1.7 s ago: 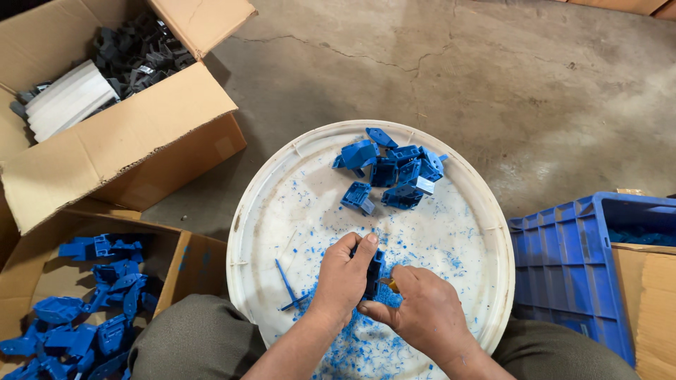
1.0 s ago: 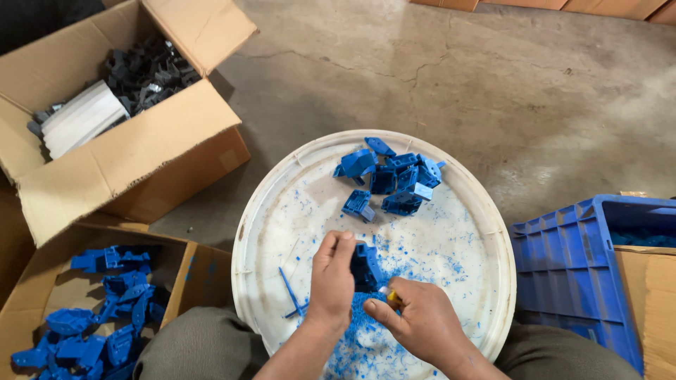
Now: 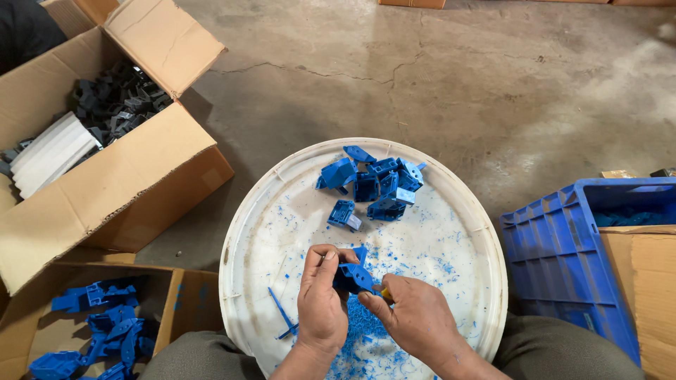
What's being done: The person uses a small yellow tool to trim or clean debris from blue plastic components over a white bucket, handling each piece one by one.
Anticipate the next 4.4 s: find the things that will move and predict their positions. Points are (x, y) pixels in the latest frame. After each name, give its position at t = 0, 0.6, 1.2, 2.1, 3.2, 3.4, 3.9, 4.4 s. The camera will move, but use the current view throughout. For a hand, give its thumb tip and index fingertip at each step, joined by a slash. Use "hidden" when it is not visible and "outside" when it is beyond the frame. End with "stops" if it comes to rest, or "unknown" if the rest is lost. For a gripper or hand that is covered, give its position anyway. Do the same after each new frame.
blue plastic housing: (354, 278) (363, 289) (372, 295) (353, 282) (353, 282) (347, 279) (358, 288) (360, 291)
yellow utility knife: (387, 293) (389, 275) (384, 275) (388, 289) (378, 296) (387, 293) (400, 295) (400, 299)
left hand: (330, 254)/(337, 258) (348, 254)/(357, 263) (368, 257)/(363, 275) (347, 249)/(344, 265) (359, 257)/(349, 275) (350, 252)/(342, 272) (366, 258)/(351, 276) (372, 265)/(353, 285)
right hand: (360, 298)/(388, 299) (396, 272)/(393, 280) (387, 277)/(391, 281) (359, 311)/(377, 286) (358, 314)/(376, 297) (361, 316)/(379, 292) (355, 328)/(375, 295) (356, 330)/(384, 308)

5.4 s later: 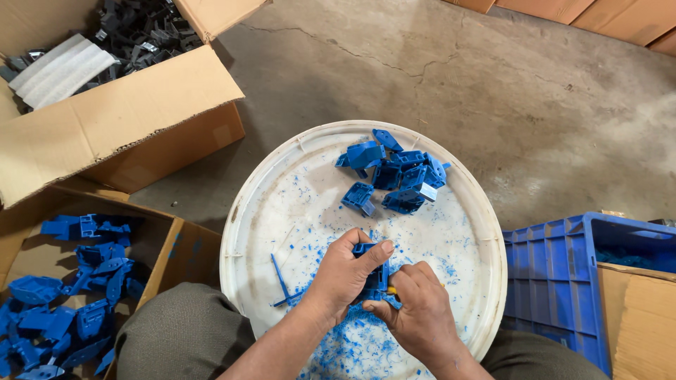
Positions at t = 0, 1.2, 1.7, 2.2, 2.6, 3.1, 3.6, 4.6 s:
blue plastic housing: (374, 271) (353, 249) (362, 254) (365, 261) (361, 258) (363, 262) (361, 260) (358, 252)
yellow utility knife: (394, 290) (390, 279) (391, 311) (389, 320) (377, 286) (376, 280) (376, 277) (376, 285)
left hand: (390, 243)/(373, 253) (343, 220)/(347, 238) (349, 226)/(349, 238) (354, 228)/(351, 246) (346, 229)/(346, 246) (350, 232)/(345, 252) (348, 232)/(345, 253) (360, 232)/(353, 233)
right hand: (360, 309)/(394, 294) (388, 291)/(375, 271) (379, 291)/(365, 291) (372, 294)/(361, 302) (380, 297)/(376, 291) (382, 295)/(375, 282) (383, 293)/(377, 276) (378, 298)/(375, 297)

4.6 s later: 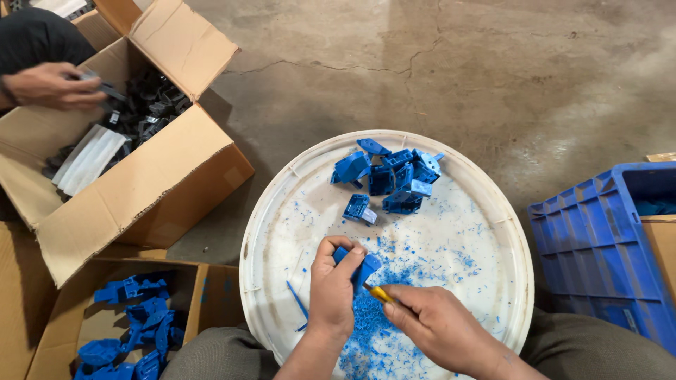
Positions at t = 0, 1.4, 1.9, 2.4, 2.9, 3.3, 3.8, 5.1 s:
blue plastic housing: (360, 266) (361, 275) (369, 270) (386, 264) (378, 264) (363, 259) (360, 291) (354, 305)
yellow utility knife: (383, 297) (383, 295) (413, 271) (422, 292) (406, 264) (394, 281) (389, 303) (378, 314)
left hand: (358, 246)/(352, 248) (351, 254)/(349, 262) (367, 255)/(349, 245) (386, 257)/(363, 229) (397, 267)/(389, 264) (358, 249)/(364, 237) (381, 330)/(377, 277) (380, 336)/(371, 294)
right hand: (387, 310)/(386, 309) (388, 310)/(386, 297) (407, 283)/(407, 291) (408, 273)/(403, 284) (403, 279)/(390, 279) (405, 286)/(398, 277) (399, 310)/(393, 300) (389, 324)/(386, 312)

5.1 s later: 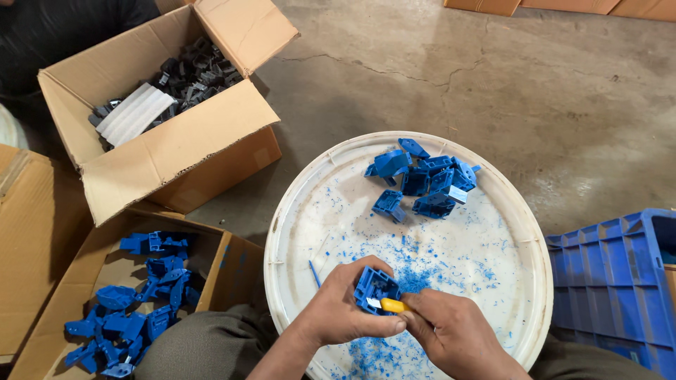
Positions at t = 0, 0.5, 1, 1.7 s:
blue plastic housing: (376, 291) (377, 289) (378, 275) (378, 283)
yellow utility knife: (394, 306) (397, 294) (410, 282) (403, 294)
left hand: (400, 324)/(393, 284) (410, 315)/(396, 285) (405, 298)/(389, 263) (399, 313)/(392, 271)
right hand: (404, 317)/(402, 306) (407, 309)/(402, 287) (416, 291)/(411, 285) (410, 302)/(410, 295)

